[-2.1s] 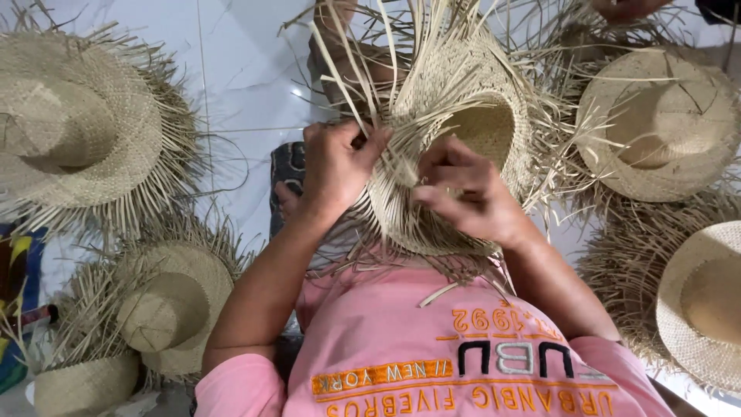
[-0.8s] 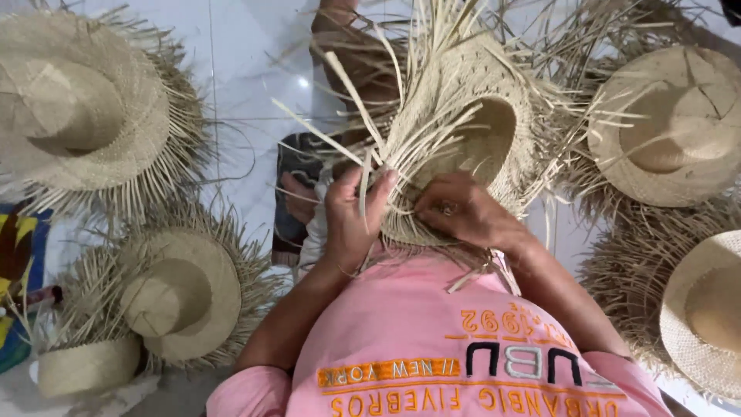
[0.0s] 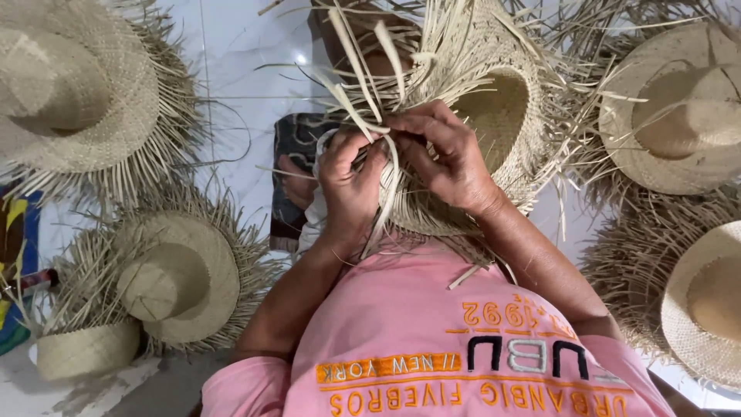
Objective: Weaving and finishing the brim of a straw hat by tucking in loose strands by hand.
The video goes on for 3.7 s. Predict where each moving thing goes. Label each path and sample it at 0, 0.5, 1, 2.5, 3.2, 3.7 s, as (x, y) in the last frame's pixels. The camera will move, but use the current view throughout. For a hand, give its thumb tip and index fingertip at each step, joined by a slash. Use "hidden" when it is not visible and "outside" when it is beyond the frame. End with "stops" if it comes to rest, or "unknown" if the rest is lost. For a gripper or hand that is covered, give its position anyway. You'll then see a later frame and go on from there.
left hand: (384, 144)/(381, 137) (374, 135)/(362, 152) (365, 149)/(369, 151) (346, 159)/(342, 148) (377, 133)/(372, 148) (376, 132)/(373, 141)
right hand: (398, 141)/(389, 125) (353, 219)/(351, 212) (395, 148)/(391, 144) (396, 125)/(400, 124) (383, 159)/(386, 157) (380, 156)/(385, 156)

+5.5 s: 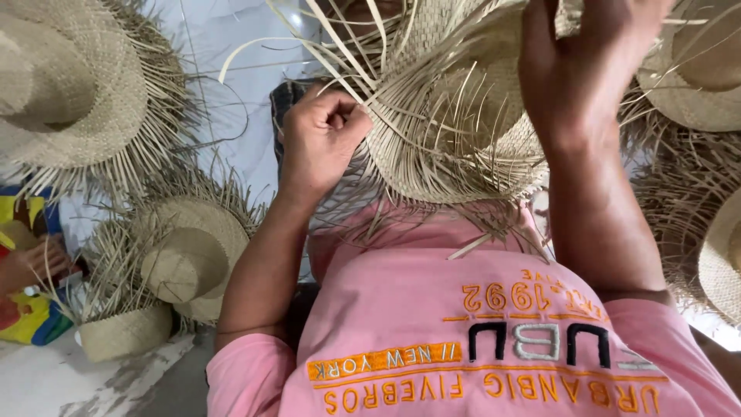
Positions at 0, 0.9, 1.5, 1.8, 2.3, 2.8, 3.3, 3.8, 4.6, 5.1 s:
partly woven straw hat with loose strands: (465, 83) (473, 75) (479, 81) (491, 80) (490, 76) (487, 72) (488, 74) (494, 71) (488, 75) (480, 78)
left hand: (362, 117)/(361, 118) (369, 112)/(361, 94) (376, 116)/(373, 112) (384, 127)/(378, 119) (380, 122)/(376, 92) (376, 103)/(379, 108) (379, 112)/(377, 111) (394, 104)/(383, 107) (385, 91)/(379, 73) (379, 93)/(351, 69)

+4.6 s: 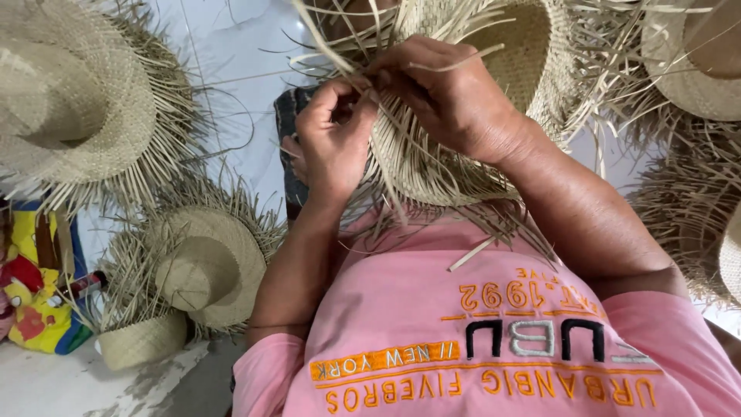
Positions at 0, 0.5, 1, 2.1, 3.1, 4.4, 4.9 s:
partly woven straw hat with loose strands: (477, 79) (472, 81) (475, 78) (462, 78) (470, 65) (452, 60) (459, 57)
left hand: (379, 100)/(371, 84) (373, 102)/(345, 81) (402, 116)/(385, 107) (378, 59)/(364, 80) (342, 140)/(336, 140) (354, 107)/(328, 100) (356, 119)/(342, 124)
right hand: (387, 81)/(376, 70) (420, 137)/(405, 132) (417, 158)/(418, 155) (372, 123)/(363, 117) (380, 136)/(372, 129) (390, 130)/(384, 128) (386, 129)/(374, 125)

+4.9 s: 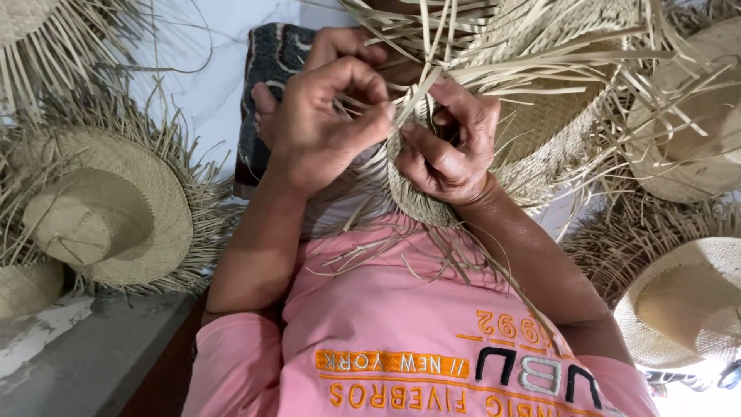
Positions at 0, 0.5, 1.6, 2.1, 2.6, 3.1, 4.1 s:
left hand: (400, 117)/(382, 117) (234, 157)/(238, 135) (390, 131)/(367, 136) (293, 201)/(275, 195) (402, 129)/(382, 124) (329, 153)/(312, 148) (397, 129)/(376, 121)

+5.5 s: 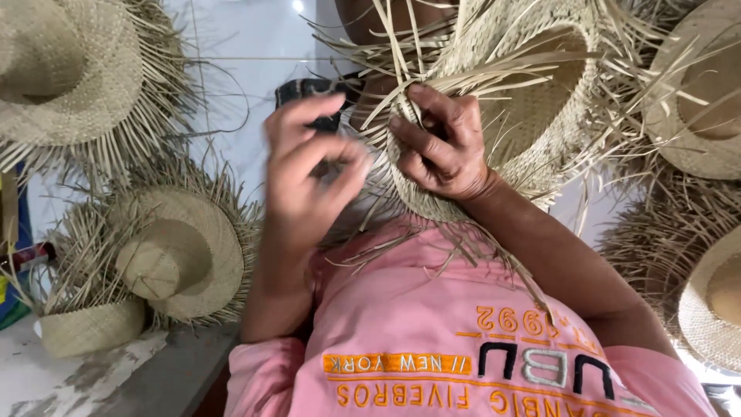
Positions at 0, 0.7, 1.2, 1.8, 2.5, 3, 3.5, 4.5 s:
left hand: (368, 166)/(353, 163) (330, 177)/(320, 185) (365, 155)/(358, 153) (379, 151)/(371, 157) (182, 337)/(168, 340) (385, 160)/(376, 159) (236, 255)/(238, 253) (270, 267)/(263, 265)

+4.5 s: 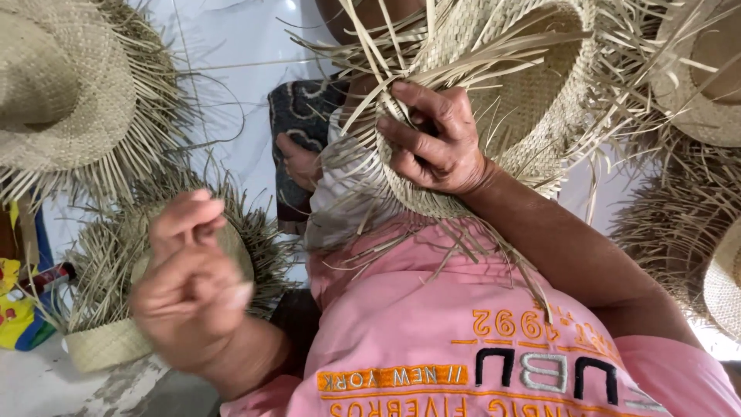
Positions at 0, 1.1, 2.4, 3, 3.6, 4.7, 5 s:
left hand: (259, 281)/(251, 280) (284, 270)/(274, 265) (387, 197)/(374, 201) (383, 169)/(372, 170) (372, 131)/(357, 131) (360, 188)/(348, 189) (375, 133)/(359, 133)
right hand: (394, 134)/(379, 122) (393, 132)/(378, 122) (391, 132)/(375, 119) (390, 126)/(375, 113) (382, 69)/(384, 47) (378, 93)/(387, 76) (376, 93)/(386, 76)

